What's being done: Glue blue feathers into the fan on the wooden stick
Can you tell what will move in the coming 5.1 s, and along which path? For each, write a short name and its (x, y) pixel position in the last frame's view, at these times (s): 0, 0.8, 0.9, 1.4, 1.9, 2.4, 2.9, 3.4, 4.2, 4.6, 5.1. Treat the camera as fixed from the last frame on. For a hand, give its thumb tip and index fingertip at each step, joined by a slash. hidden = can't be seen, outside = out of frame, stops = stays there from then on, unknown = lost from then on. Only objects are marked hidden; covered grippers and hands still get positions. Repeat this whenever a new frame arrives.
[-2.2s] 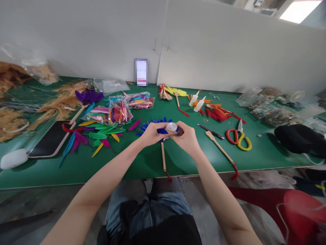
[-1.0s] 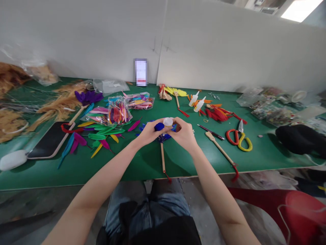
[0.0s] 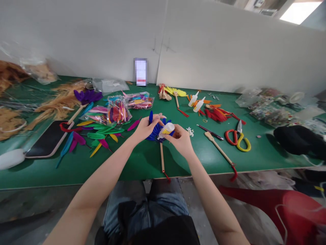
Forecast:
white glue bottle with yellow label: (167, 130) (171, 133) (171, 134) (173, 133) (175, 131) (173, 131) stops
single blue feather: (151, 118) (153, 120) (153, 119) (154, 120) (146, 157) (149, 159) (149, 160) (150, 160) stops
left hand: (161, 116)/(165, 119) (163, 118)/(166, 122) (163, 117)/(166, 121) (163, 118)/(166, 124) (153, 149)/(156, 143) (155, 151)/(157, 144) (155, 151)/(158, 145) (155, 150)/(158, 144) (156, 151)/(158, 145) stops
right hand: (163, 135)/(166, 130) (167, 138)/(171, 133) (167, 139)/(171, 133) (169, 139)/(172, 133) (171, 136)/(174, 131) (169, 137)/(172, 131) stops

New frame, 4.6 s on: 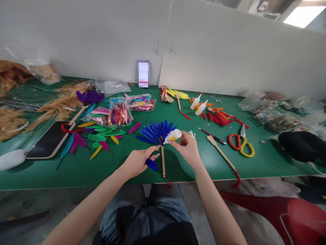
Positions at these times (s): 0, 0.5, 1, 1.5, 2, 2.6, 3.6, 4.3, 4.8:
white glue bottle with yellow label: (174, 135) (174, 136) (173, 135) (173, 135) (172, 135) (172, 135) (173, 136) (173, 136) (181, 129)
right hand: (169, 141)/(173, 135) (169, 141)/(173, 136) (169, 141)/(173, 135) (169, 141)/(172, 135) (167, 141)/(171, 135) (168, 141)/(171, 135) (169, 141)/(172, 135) (169, 141)/(172, 135) (176, 133)/(180, 128)

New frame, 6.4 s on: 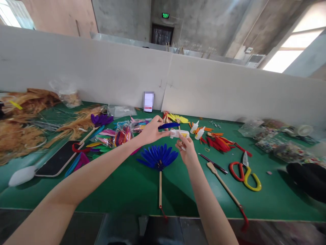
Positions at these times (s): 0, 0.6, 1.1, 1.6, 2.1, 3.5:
white glue bottle with yellow label: (180, 134) (164, 128) stops
single blue feather: (169, 126) (171, 124) (170, 115) (168, 127) (181, 182) (136, 166)
left hand: (172, 134)/(167, 132) (168, 128)/(165, 123) (172, 123)/(168, 117) (169, 133)/(165, 150) (167, 185)/(159, 202) (132, 181)/(132, 187)
right hand: (179, 134)/(179, 135) (181, 135)/(184, 133) (181, 135)/(183, 133) (186, 138)/(184, 132) (171, 177)/(166, 180) (180, 147)/(178, 150)

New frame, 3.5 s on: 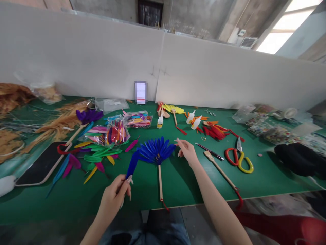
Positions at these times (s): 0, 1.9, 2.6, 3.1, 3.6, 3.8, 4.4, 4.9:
single blue feather: (133, 164) (190, 173) (188, 175) (184, 163) (181, 154) (184, 155) (187, 156) (183, 157)
right hand: (178, 140)/(176, 142) (184, 169)/(176, 174) (183, 170)/(175, 174) (177, 159)/(173, 163) (176, 151)/(172, 155) (178, 151)/(175, 155) (182, 152)/(178, 156) (177, 155)/(176, 157)

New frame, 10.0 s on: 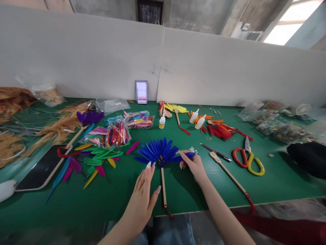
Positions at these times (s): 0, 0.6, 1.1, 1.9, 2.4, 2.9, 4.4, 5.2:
left hand: (155, 188)/(153, 167) (155, 187)/(151, 166) (155, 187)/(153, 167) (155, 187)/(153, 167) (155, 187)/(153, 167) (155, 187)/(154, 167) (174, 191)/(166, 168) (175, 191)/(166, 169)

